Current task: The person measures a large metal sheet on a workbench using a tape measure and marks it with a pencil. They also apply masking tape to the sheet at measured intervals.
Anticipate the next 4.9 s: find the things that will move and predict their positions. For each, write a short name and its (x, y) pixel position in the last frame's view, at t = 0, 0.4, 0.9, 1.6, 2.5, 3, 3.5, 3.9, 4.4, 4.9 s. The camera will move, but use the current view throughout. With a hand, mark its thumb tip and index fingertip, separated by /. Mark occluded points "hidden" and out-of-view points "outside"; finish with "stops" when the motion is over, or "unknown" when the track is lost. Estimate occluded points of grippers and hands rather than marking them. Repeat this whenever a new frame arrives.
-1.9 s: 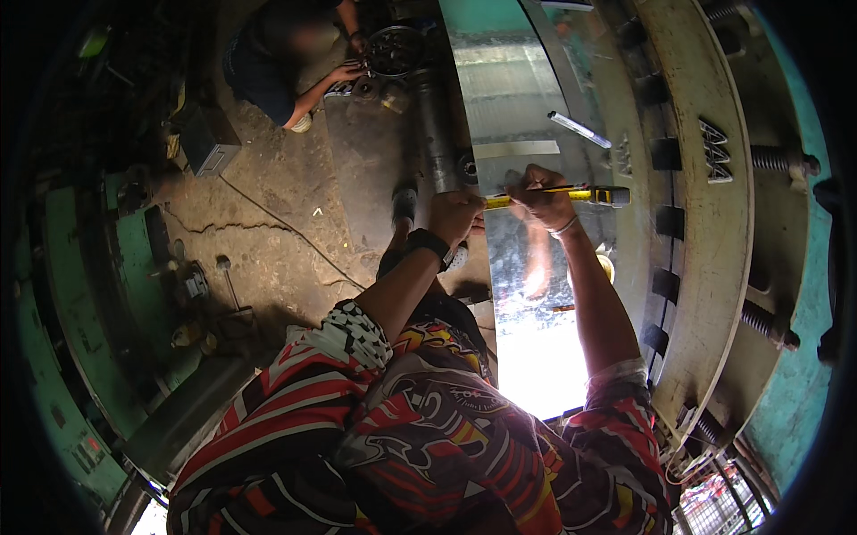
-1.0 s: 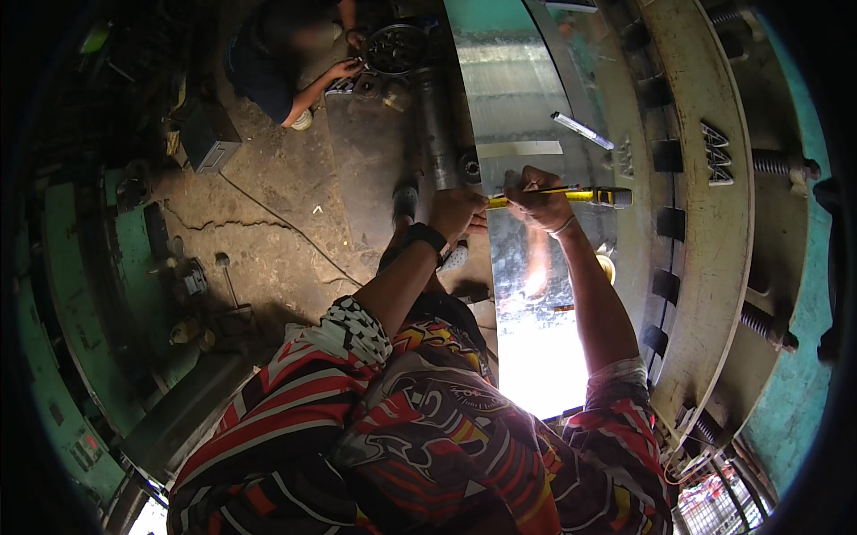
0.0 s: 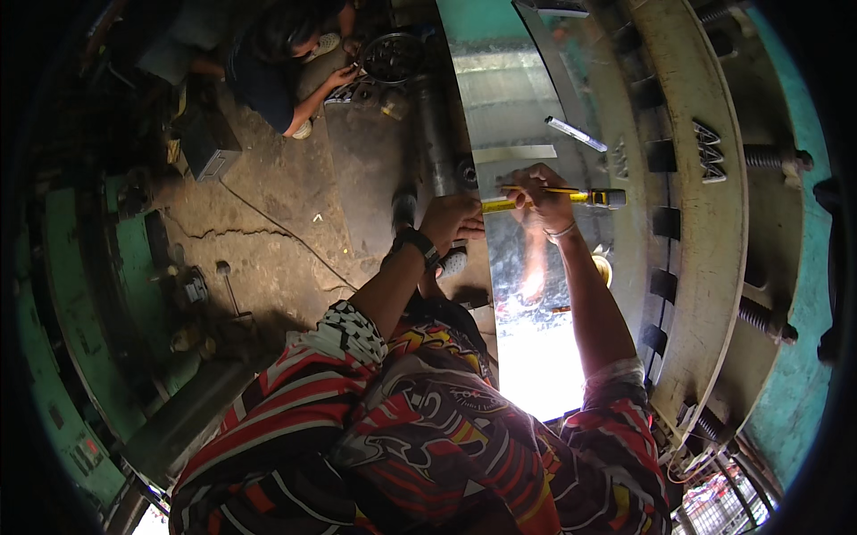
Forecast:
yellow pencil: (552, 190) (616, 223) (613, 225) (617, 215) (612, 216) (610, 221) (598, 214) (598, 213) (603, 210) (604, 207)
right hand: (519, 177)/(522, 182) (593, 200)/(611, 183) (595, 207)/(606, 192) (600, 203)/(606, 189) (597, 198)/(604, 184) (595, 207)/(605, 189) (588, 198)/(603, 181) (586, 197)/(604, 181) (589, 194)/(608, 178) (593, 190)/(607, 178)

